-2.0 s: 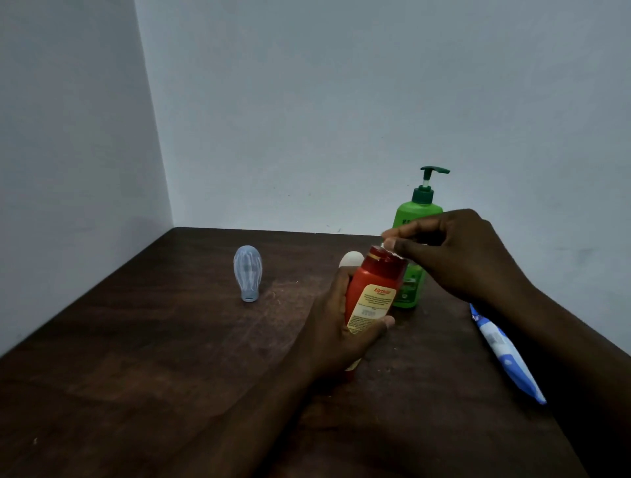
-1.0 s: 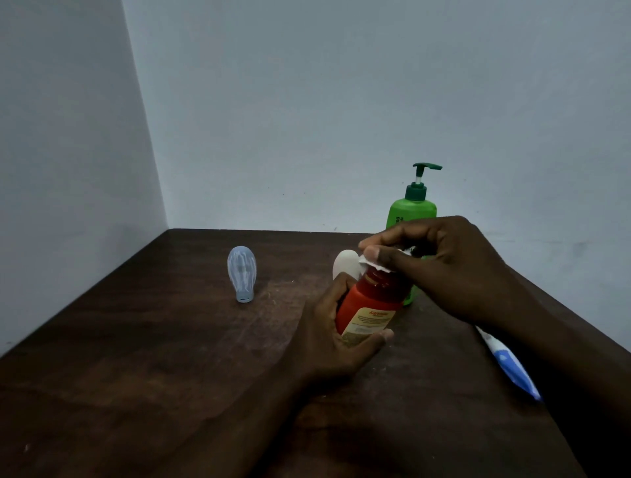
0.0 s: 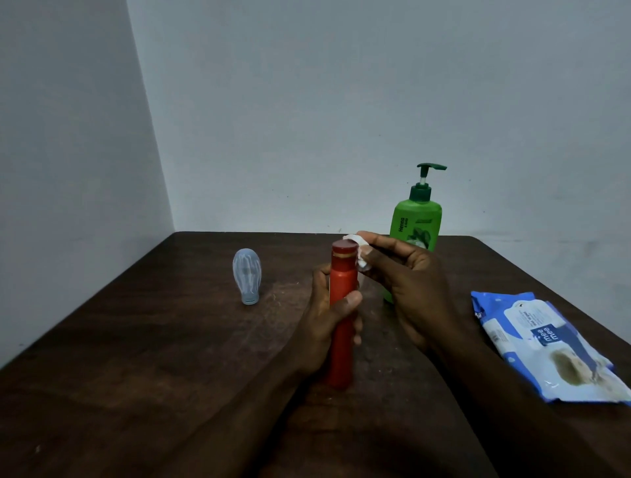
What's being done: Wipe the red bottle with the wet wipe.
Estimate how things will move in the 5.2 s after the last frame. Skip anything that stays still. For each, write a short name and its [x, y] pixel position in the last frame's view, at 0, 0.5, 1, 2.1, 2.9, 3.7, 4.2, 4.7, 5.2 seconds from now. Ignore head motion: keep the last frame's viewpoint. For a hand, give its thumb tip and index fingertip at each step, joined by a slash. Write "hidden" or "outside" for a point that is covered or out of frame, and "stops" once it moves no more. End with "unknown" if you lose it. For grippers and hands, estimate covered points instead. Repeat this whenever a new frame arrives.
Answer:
white wet wipe: [359, 249] [362, 262] [348, 387] [348, 371] [360, 301] [353, 295] [338, 272] [328, 348] [364, 360]
left hand: [363, 298]/[350, 279] [339, 280]/[363, 289] [324, 269]/[366, 292] [317, 266]/[361, 285] [330, 271]/[351, 271] [337, 280]/[343, 268] [316, 267]/[344, 260] [315, 266]/[342, 265] [317, 268]/[344, 266]
right hand: [363, 250]/[361, 233] [365, 269]/[365, 253] [348, 400]/[337, 383] [347, 385]/[337, 368] [360, 301]/[358, 287] [352, 296]/[349, 281] [336, 278]/[331, 263] [335, 375]/[325, 359] [360, 368]/[353, 353]

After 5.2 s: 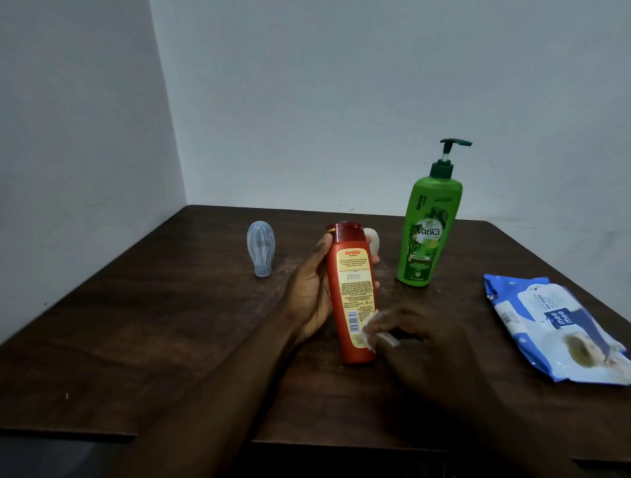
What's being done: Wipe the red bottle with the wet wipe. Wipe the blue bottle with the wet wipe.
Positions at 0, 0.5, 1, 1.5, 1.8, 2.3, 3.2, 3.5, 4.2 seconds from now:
red shampoo bottle: [353, 294] [355, 292] [355, 292] [356, 293] [328, 275] [312, 237] [311, 231] stops
light blue squeeze bottle: [261, 248] [261, 248] [261, 248] [261, 248] [261, 248] [261, 248] [261, 248] [263, 242] [289, 246]
white wet wipe: [376, 331] [370, 243] [378, 307] [375, 337] [351, 315] [323, 278] [328, 274] [321, 279] [321, 277]
left hand: [332, 241]/[358, 242] [336, 239]/[353, 234] [338, 237]/[352, 236] [353, 301]/[348, 262] [324, 304]/[323, 269] [306, 263]/[304, 237] [287, 251]/[277, 226] [273, 268]/[244, 253] [285, 278]/[267, 273]
right hand: [372, 338]/[365, 324] [372, 247]/[371, 234] [373, 314]/[376, 301] [364, 345]/[375, 314] [342, 322]/[349, 289] [317, 274]/[327, 258] [324, 271]/[332, 258] [318, 274]/[324, 258] [320, 279]/[323, 261]

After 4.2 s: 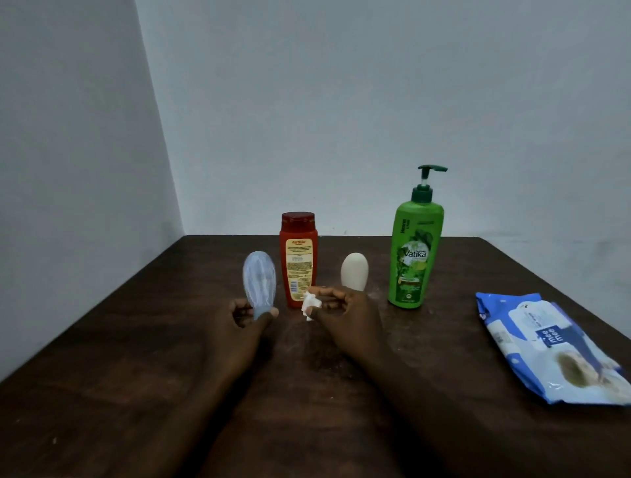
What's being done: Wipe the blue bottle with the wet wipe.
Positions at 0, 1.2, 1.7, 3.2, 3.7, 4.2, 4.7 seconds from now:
light blue squeeze bottle: [259, 285] [307, 306] [304, 307] [305, 306] [305, 313] [309, 312] [310, 319]
white wet wipe: [311, 305] [318, 321] [321, 281] [319, 274] [309, 312] [309, 324] [325, 282]
left hand: [275, 307]/[258, 302] [323, 346]/[312, 322] [323, 340]/[314, 318] [327, 342]/[312, 318] [326, 347]/[310, 322] stops
right hand: [309, 306]/[312, 287] [325, 328]/[322, 309] [323, 278]/[320, 268] [318, 271]/[317, 258] [324, 326]/[308, 306] [318, 327]/[308, 309] [325, 280]/[323, 268]

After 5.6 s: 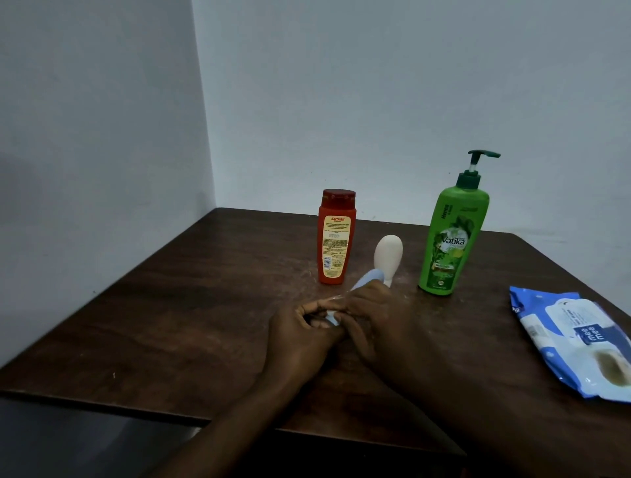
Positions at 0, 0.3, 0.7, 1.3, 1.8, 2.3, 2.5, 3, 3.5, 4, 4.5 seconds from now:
light blue squeeze bottle: [361, 289] [353, 307] [357, 300] [357, 300] [358, 298] [362, 304] [355, 308] [360, 312] [369, 312] [372, 318] [379, 308]
white wet wipe: [333, 315] [362, 290] [392, 290] [385, 293] [362, 301] [382, 292] [363, 296] [369, 300] [387, 291] [379, 297] [417, 303]
left hand: [348, 321]/[344, 303] [358, 327]/[343, 297] [351, 321]/[342, 289] [352, 317]/[338, 289] [354, 322]/[340, 300] [354, 326]/[338, 308] [353, 327]/[339, 313] [356, 331]/[329, 326] [356, 333]/[333, 329] [363, 334]/[352, 328] [366, 330]/[350, 313]
right hand: [342, 322]/[336, 311] [361, 293]/[357, 278] [390, 283]/[388, 276] [385, 293]/[387, 278] [367, 314]/[363, 294] [386, 295]/[384, 276] [369, 302]/[365, 283] [370, 302]/[367, 284] [388, 288]/[382, 273] [375, 294]/[369, 285] [415, 291]/[405, 286]

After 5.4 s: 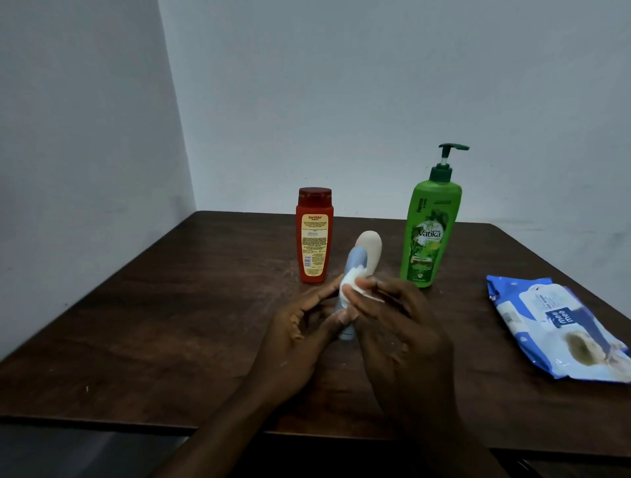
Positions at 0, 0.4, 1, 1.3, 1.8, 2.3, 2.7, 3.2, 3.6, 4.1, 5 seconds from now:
light blue squeeze bottle: [352, 291] [353, 290] [343, 288] [340, 287] [333, 287] [344, 286] [336, 285] [330, 282] [326, 281] [334, 283] [347, 275]
white wet wipe: [360, 290] [341, 286] [359, 246] [366, 270] [343, 316] [360, 251] [334, 279] [348, 308] [338, 310] [346, 306] [367, 299]
left hand: [351, 309]/[350, 272] [344, 304]/[356, 278] [333, 293]/[343, 269] [324, 295]/[338, 271] [314, 293]/[321, 267] [337, 293]/[329, 259] [332, 294]/[323, 260] [323, 290]/[315, 262] [316, 295]/[311, 265] [337, 293]/[337, 280] [342, 291]/[356, 279]

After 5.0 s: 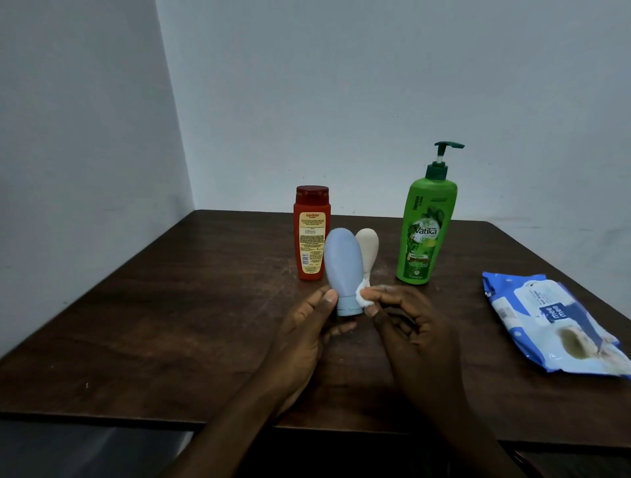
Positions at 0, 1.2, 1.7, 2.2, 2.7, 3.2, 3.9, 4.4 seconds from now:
light blue squeeze bottle: [344, 271] hidden hidden hidden [364, 300] [372, 295] [304, 278] [258, 254]
white wet wipe: [364, 295] hidden hidden hidden [357, 271] [362, 311] [318, 298] [271, 274]

